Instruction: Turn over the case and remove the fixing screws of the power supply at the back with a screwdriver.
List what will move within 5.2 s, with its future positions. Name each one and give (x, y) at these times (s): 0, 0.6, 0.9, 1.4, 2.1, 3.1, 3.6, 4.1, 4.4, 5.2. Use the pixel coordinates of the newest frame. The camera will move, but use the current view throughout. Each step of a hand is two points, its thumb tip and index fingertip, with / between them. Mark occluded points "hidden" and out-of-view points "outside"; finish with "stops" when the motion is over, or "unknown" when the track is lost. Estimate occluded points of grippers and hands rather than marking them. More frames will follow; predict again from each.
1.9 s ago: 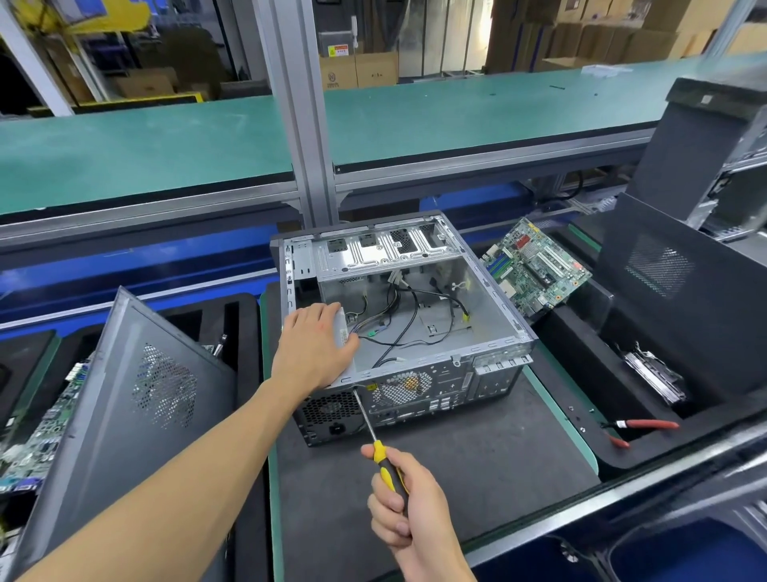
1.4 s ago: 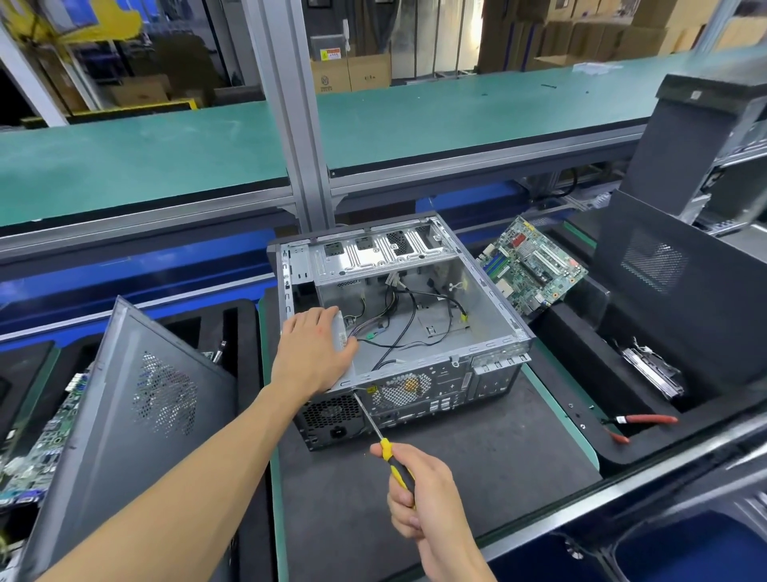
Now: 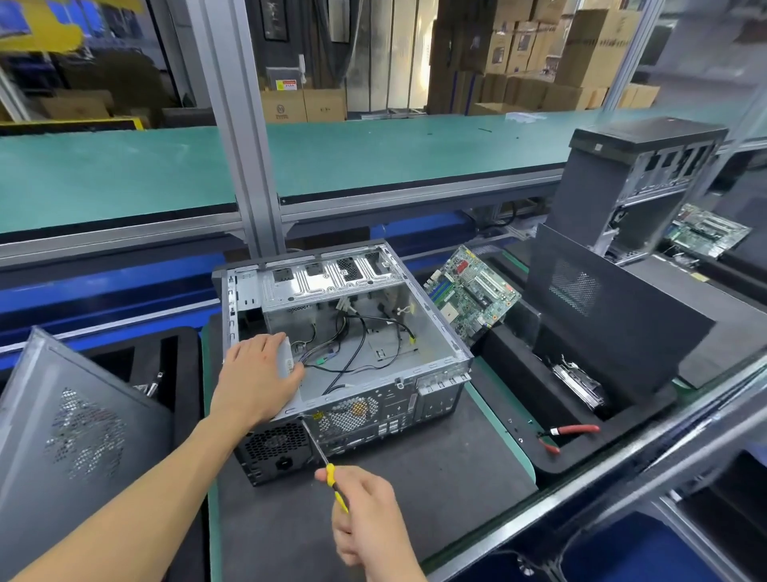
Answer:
yellow and black screwdriver: (331, 475) (314, 486) (322, 485) (326, 486) (326, 482) (331, 482) (323, 491) (324, 485) stops
right hand: (337, 477)/(315, 485) (324, 495)/(297, 501) (328, 489)/(302, 501) (331, 489)/(305, 501) (331, 484)/(305, 495) (332, 483)/(311, 494) (323, 490)/(306, 501) stops

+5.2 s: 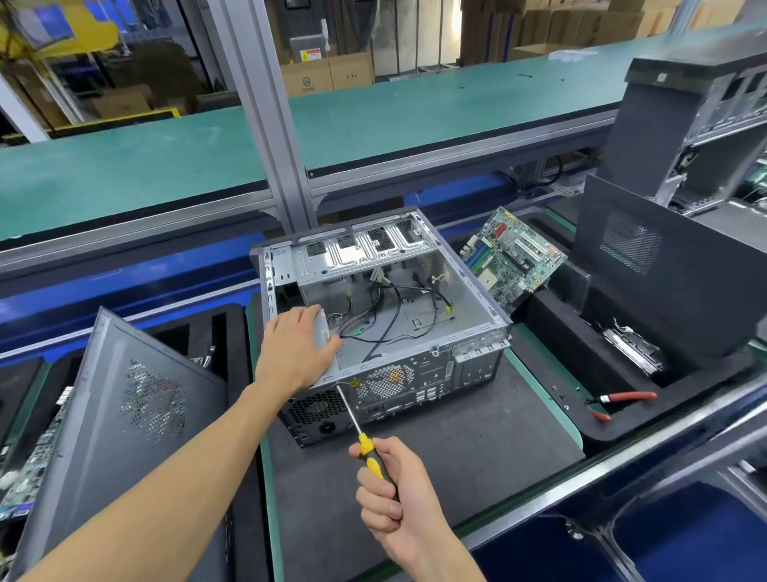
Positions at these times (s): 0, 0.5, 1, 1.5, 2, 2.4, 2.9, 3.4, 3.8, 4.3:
yellow and black screwdriver: (367, 446) (367, 447) (367, 448) (355, 454) (352, 465) (348, 464) (357, 451) (356, 464) (350, 466) (360, 452)
left hand: (335, 331)/(317, 306) (335, 331)/(317, 305) (335, 331)/(317, 306) (335, 330)/(317, 304) (334, 330)/(315, 306) (334, 331)/(316, 307) (335, 330)/(315, 304) (335, 330)/(316, 303) (335, 330)/(316, 304) (306, 327)/(304, 340)
right hand: (365, 449)/(349, 460) (365, 452)/(349, 462) (366, 451)/(352, 460) (347, 459)/(341, 472) (346, 454)/(331, 477) (344, 451)/(330, 475) (342, 457)/(351, 472) (357, 453)/(327, 483) (348, 466)/(328, 485) (347, 452)/(349, 469)

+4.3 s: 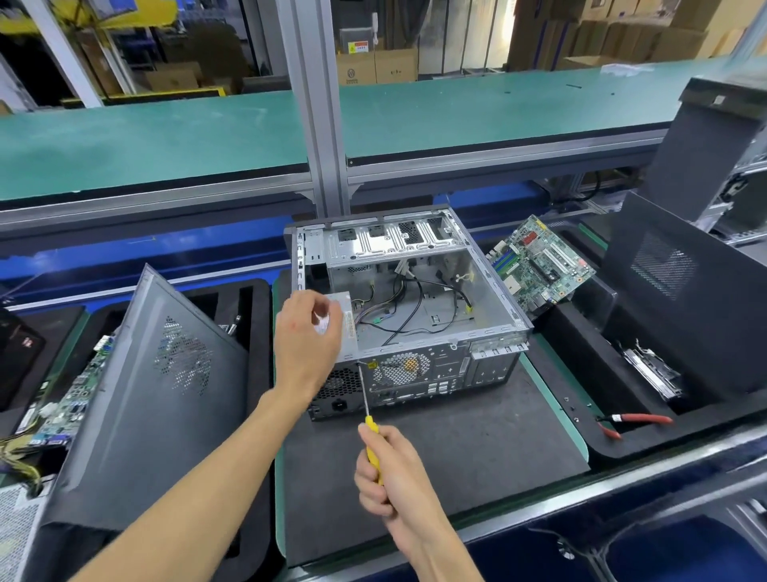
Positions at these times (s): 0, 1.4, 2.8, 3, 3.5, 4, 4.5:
yellow and black screwdriver: (372, 428) (400, 434) (403, 451) (332, 437) outside outside outside
left hand: (334, 305)/(331, 317) (364, 367)/(368, 365) (363, 456)/(364, 444) (303, 427)/(313, 425) outside outside outside
right hand: (359, 427)/(360, 443) (402, 429)/(401, 438) (403, 443)/(389, 445) (325, 418)/(308, 433) outside outside outside

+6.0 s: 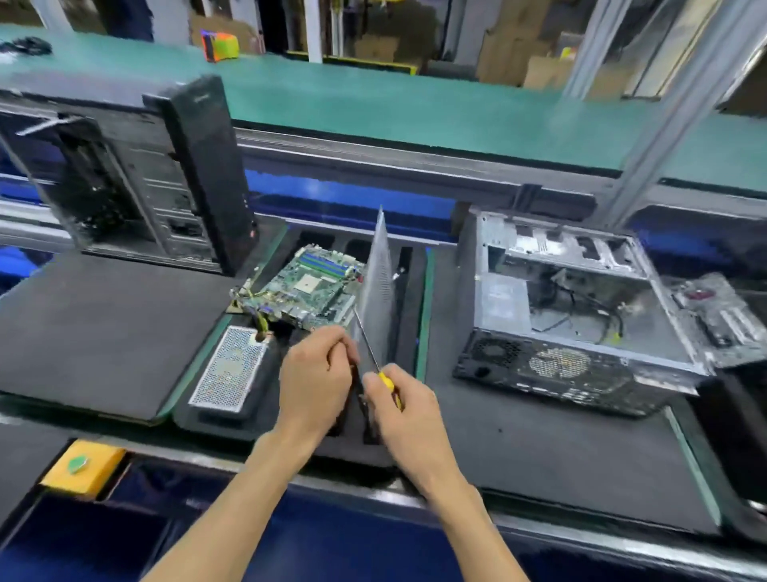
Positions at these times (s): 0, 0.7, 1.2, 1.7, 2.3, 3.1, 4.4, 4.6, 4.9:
yellow and black screwdriver: (382, 376) (484, 388) (423, 385) (342, 373) (248, 342) (133, 336) (76, 311) (52, 307) (53, 308)
left hand: (335, 349)/(352, 361) (389, 378)/(406, 370) (341, 370)/(351, 361) (276, 357)/(282, 346) (196, 328)/(211, 317) (75, 303)/(78, 281) (84, 275)/(94, 255) (78, 279)/(94, 256) (71, 277)/(93, 256)
right hand: (364, 374)/(384, 406) (479, 403)/(467, 411) (421, 401)/(406, 405) (340, 389)/(327, 396) (253, 355)/(244, 367) (127, 349)/(110, 355) (79, 313)/(57, 316) (58, 311)/(25, 310) (49, 311)/(33, 317)

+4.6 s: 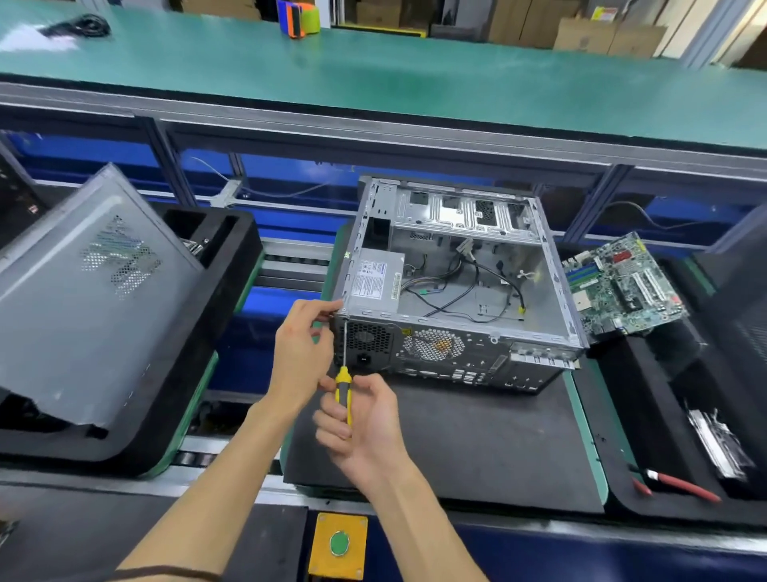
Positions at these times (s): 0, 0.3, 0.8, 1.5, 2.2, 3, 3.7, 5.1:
yellow and black screwdriver: (344, 378) (336, 378) (337, 381) (339, 382) (330, 387) (335, 387) (338, 389) (393, 415)
left hand: (319, 331)/(339, 302) (314, 330)/(338, 303) (315, 331)/(340, 302) (315, 334)/(341, 301) (344, 339)/(359, 352) (345, 330)/(359, 340) (349, 319)/(359, 326) (338, 376)/(331, 372)
right hand: (345, 381)/(323, 387) (328, 380)/(320, 392) (327, 382)/(320, 396) (335, 376)/(322, 395) (323, 388)/(305, 394) (323, 389)/(316, 393) (333, 388)/(323, 394) (390, 424)/(390, 430)

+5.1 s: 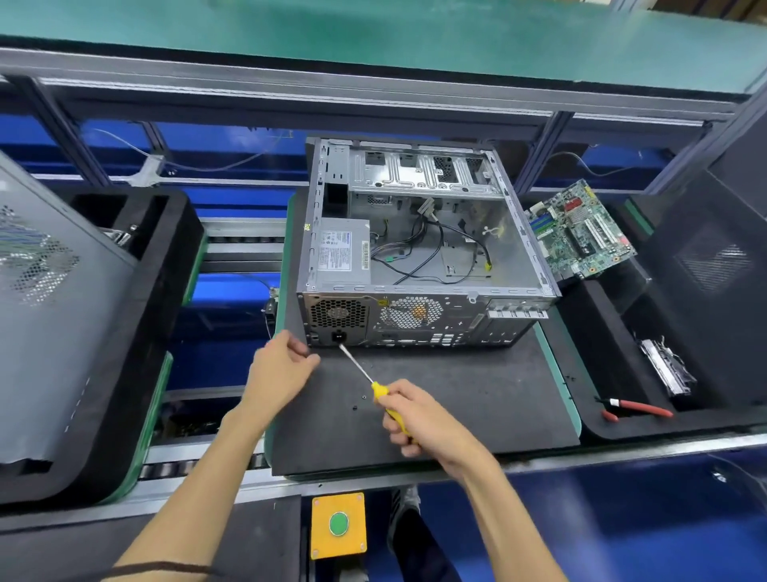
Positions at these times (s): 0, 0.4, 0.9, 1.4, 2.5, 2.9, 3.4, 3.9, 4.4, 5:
yellow and black screwdriver: (379, 391) (327, 392) (320, 394) (314, 394) (312, 399) stops
left hand: (314, 359)/(306, 356) (308, 349)/(310, 352) (322, 351)/(333, 364) (318, 348)/(330, 369) (316, 352)/(323, 367) (315, 352)/(325, 355) (317, 352)/(327, 366) (317, 352)/(323, 372) (316, 353)/(326, 366) (317, 352)/(322, 372)
right hand: (377, 400)/(378, 406) (327, 394)/(310, 404) (318, 394)/(308, 409) (308, 398)/(295, 410) (311, 394)/(297, 412) (310, 394)/(295, 409) stops

